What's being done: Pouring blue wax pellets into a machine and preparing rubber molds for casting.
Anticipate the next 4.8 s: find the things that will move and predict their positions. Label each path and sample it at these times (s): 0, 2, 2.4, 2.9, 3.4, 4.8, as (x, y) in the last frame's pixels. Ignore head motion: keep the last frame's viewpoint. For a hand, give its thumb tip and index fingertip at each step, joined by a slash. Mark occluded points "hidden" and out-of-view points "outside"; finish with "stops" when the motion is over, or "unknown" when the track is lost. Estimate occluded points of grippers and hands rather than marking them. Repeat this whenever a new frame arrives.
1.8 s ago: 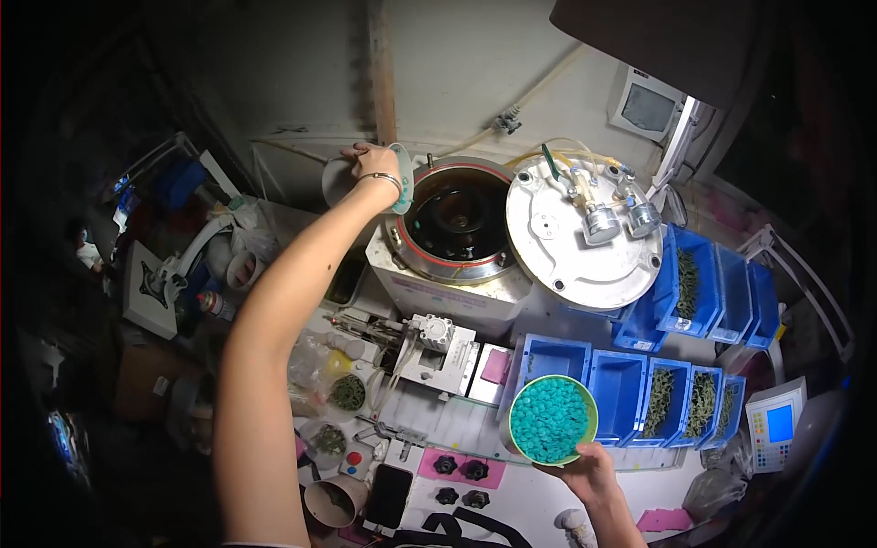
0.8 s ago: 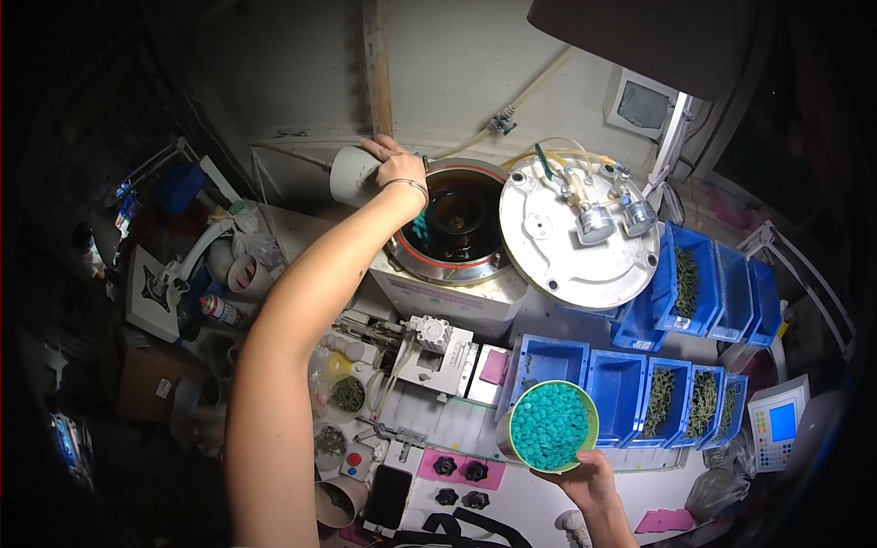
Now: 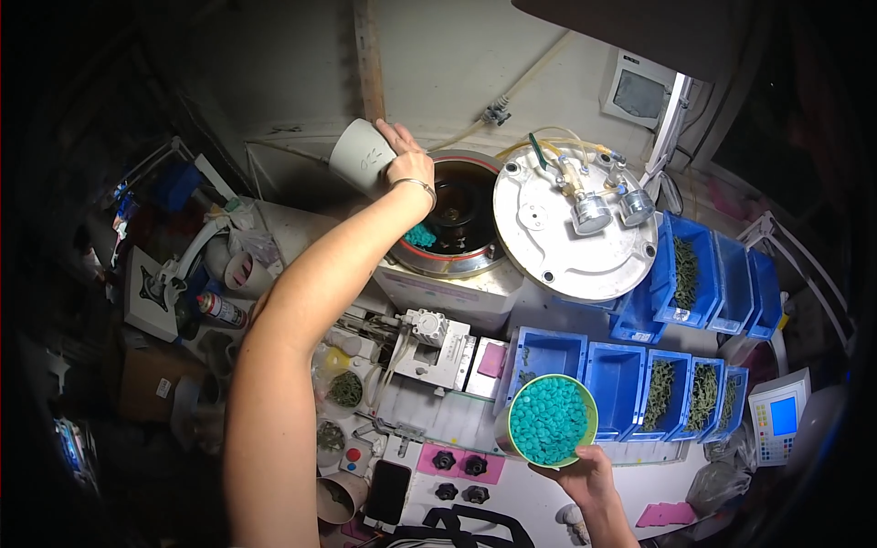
white plastic cup: (364, 155) (292, 237) stops
green plastic cup: (552, 421) (443, 357) (429, 335) (439, 303) (445, 288) (448, 275)
left hand: (405, 169)/(404, 142) (337, 277)/(370, 277) (379, 318)/(417, 331) (398, 264)/(437, 301) (407, 264)/(449, 302) (418, 271)/(453, 322)
right hand: (578, 451)/(555, 429) (467, 384)/(465, 362) (457, 349)/(471, 331) (461, 319)/(481, 309) (465, 253)/(486, 264) (465, 214)/(495, 237)

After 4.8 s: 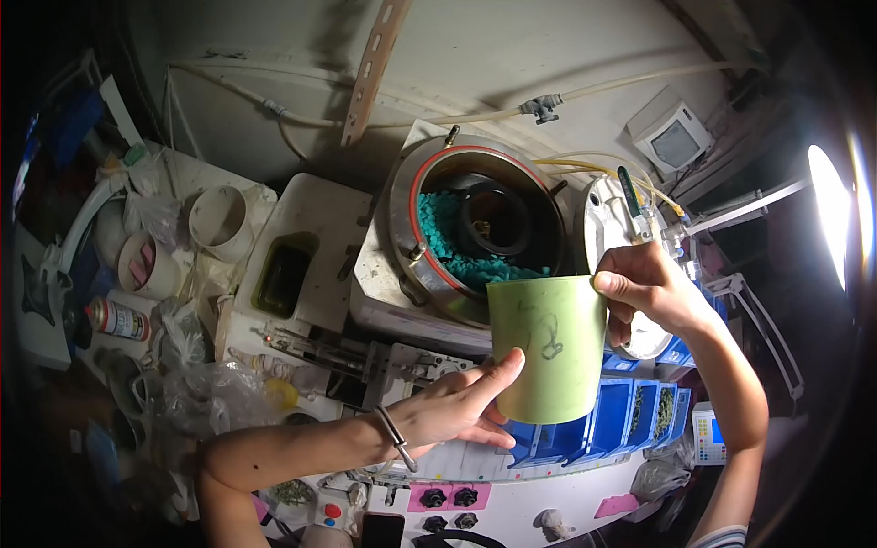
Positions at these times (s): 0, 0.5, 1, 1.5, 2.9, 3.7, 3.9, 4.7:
green plastic cup: (547, 348) (545, 345) (542, 347) (561, 352) (527, 132) (534, 127) (536, 132) (540, 132)
left hand: (521, 349)/(525, 395) (522, 349)/(522, 392) (506, 351)/(511, 379) (507, 371)/(511, 365) (488, 112)/(503, 96) (488, 108)/(501, 88) (487, 112)/(503, 93) (497, 113)/(516, 88)
right hand: (596, 276)/(604, 301) (594, 270)/(606, 298) (606, 294)/(610, 311) (602, 413)/(620, 394) (572, 143)/(558, 87) (560, 146)/(557, 85) (562, 152)/(559, 93) (561, 155)/(563, 92)

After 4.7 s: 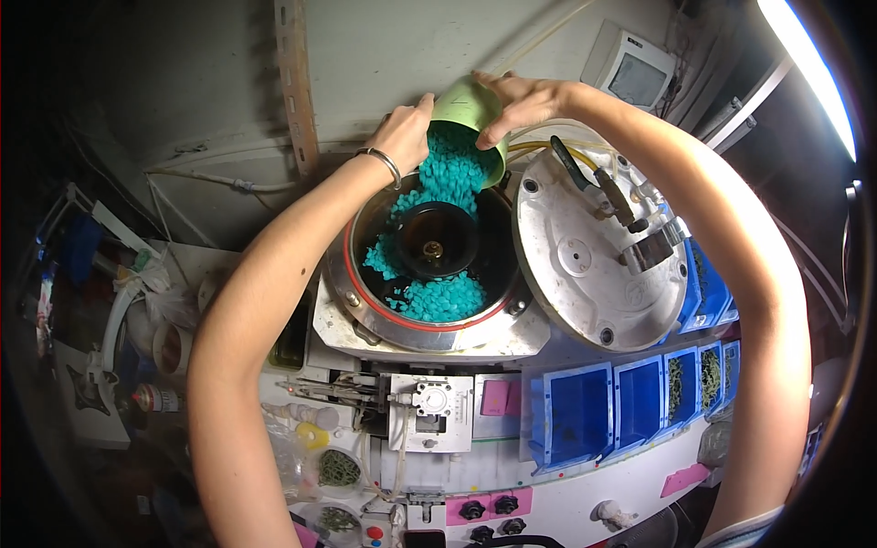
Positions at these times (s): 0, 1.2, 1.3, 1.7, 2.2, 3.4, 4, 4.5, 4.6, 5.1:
green plastic cup: (466, 129) (467, 135) (467, 133) (468, 71) (488, 64) (476, 129) (372, 148) (366, 154) (373, 145) (387, 158)
left hand: (416, 127)/(428, 93) (424, 111)/(434, 91) (426, 104)/(432, 88) (378, 118)/(396, 116) (424, 183)/(446, 187) (379, 185)/(397, 178) (335, 167)/(322, 148) (299, 130)/(344, 130) (309, 118)/(357, 120) (331, 154)/(332, 140)
right hand: (487, 147)/(479, 75) (489, 142)/(488, 81) (487, 136)/(490, 80) (503, 51)/(498, 61) (554, 17)/(538, 29) (505, 110)/(494, 57) (405, 143)/(392, 63) (416, 108)/(395, 97) (424, 103)/(410, 100) (424, 140)/(420, 71)

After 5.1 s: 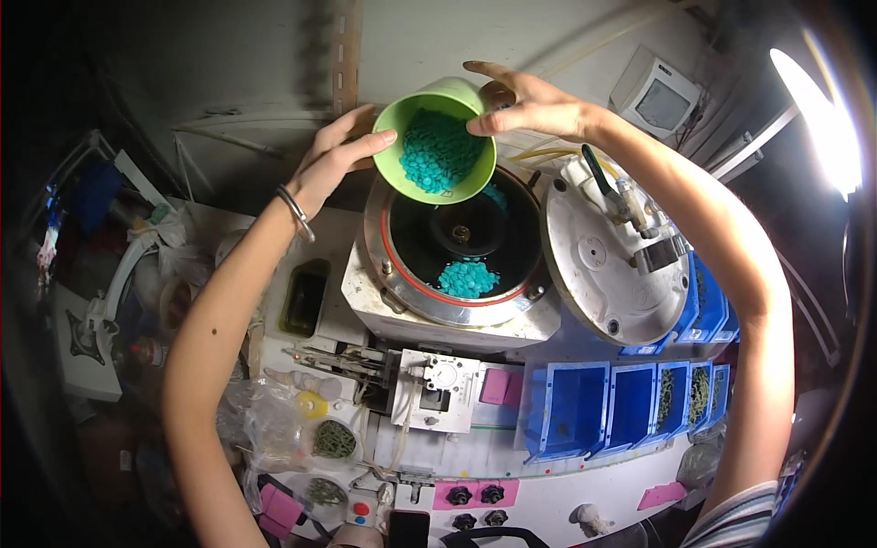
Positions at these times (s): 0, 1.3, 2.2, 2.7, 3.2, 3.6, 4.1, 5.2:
green plastic cup: (436, 141) (350, 176) (382, 157) (382, 157) (422, 128) (586, 355) (586, 416) (571, 437)
left hand: (388, 129)/(383, 118) (392, 157)/(318, 162) (416, 180)/(331, 103) (416, 158)/(328, 116) (346, 74)/(375, 117) (377, 226)/(380, 209) (375, 207)/(382, 198) (350, 241)/(346, 240)
right hand: (476, 130)/(473, 69) (593, 379)/(575, 346) (581, 428)/(565, 405) (555, 411)/(547, 395) (472, 221)/(484, 190) (649, 427)/(658, 419) (620, 471)/(627, 463) (599, 481)/(605, 474)

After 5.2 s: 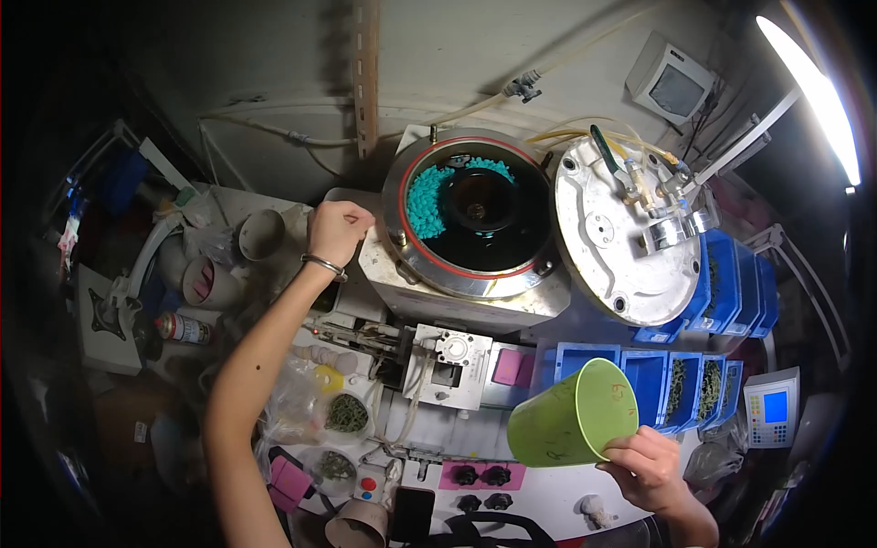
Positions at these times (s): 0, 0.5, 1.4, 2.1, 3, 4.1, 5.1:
white plastic cup: (263, 238) (263, 238) (263, 238) (263, 238) (247, 245) (215, 488) outside
green plastic cup: (575, 416) (573, 423) (542, 426) (234, 207) (247, 206) (204, 462) (328, 545)
pack of blue face masks: hidden hidden (164, 446) (164, 446) (164, 446) (138, 463) outside
left hand: (371, 218)/(367, 217) (456, 239)/(473, 231) (307, 300)/(311, 297) (236, 300)/(238, 291) (137, 445)/(123, 450) (143, 497)/(139, 486) outside
right hand: (601, 465)/(607, 457) (599, 469)/(605, 460) (579, 469)/(575, 461) (259, 234)/(254, 230) (268, 230)/(274, 227) (252, 490)/(245, 488) outside

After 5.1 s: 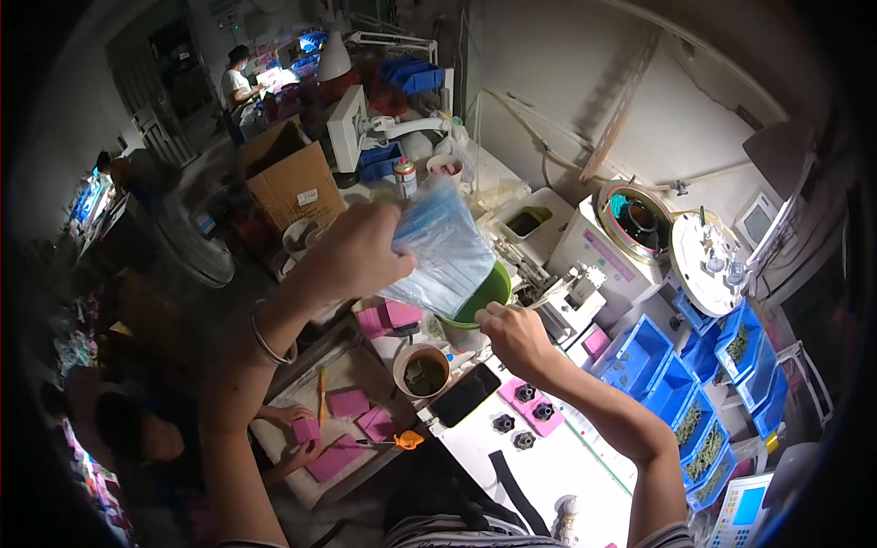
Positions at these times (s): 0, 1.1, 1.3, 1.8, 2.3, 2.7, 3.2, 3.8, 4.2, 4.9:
white plastic cup: (463, 334) (375, 248) (371, 240) (380, 258) (383, 306) (397, 267) (364, 261) (427, 240) (455, 258) (429, 247)
green plastic cup: (484, 295) (396, 224) (395, 217) (405, 235) (399, 281) (426, 247) (399, 238) (465, 221) (494, 244) (466, 230)
pack of blue face masks: (438, 253) (439, 221) (438, 215) (448, 235) (424, 289) (471, 250) (451, 237) (536, 223) (556, 251) (529, 231)
stained beige plastic cup: (302, 238) (294, 240) (275, 235) (272, 203) (302, 227) (338, 251) (379, 291) (393, 275) stops
small clear plastic bag: hidden (295, 243) (278, 236) (278, 212) (305, 238) (342, 258) (366, 265) (394, 271) (388, 270) (380, 269)
left hand: (406, 264)/(396, 236) (295, 268)/(294, 265) (277, 266)/(277, 258) (268, 244)/(263, 237) (297, 264)/(289, 261) (336, 284)/(334, 280) (389, 317)/(395, 305) (381, 279)/(385, 270) (408, 302)/(407, 301) (384, 271)/(381, 267)
right hand: (488, 332)/(486, 329) (418, 246)/(411, 241) (418, 241)/(410, 236) (428, 262)/(420, 258) (416, 314)/(412, 308) (443, 280)/(436, 274) (419, 271)/(407, 261) (465, 261)/(460, 252) (492, 280)/(491, 270) (469, 264)/(465, 255)

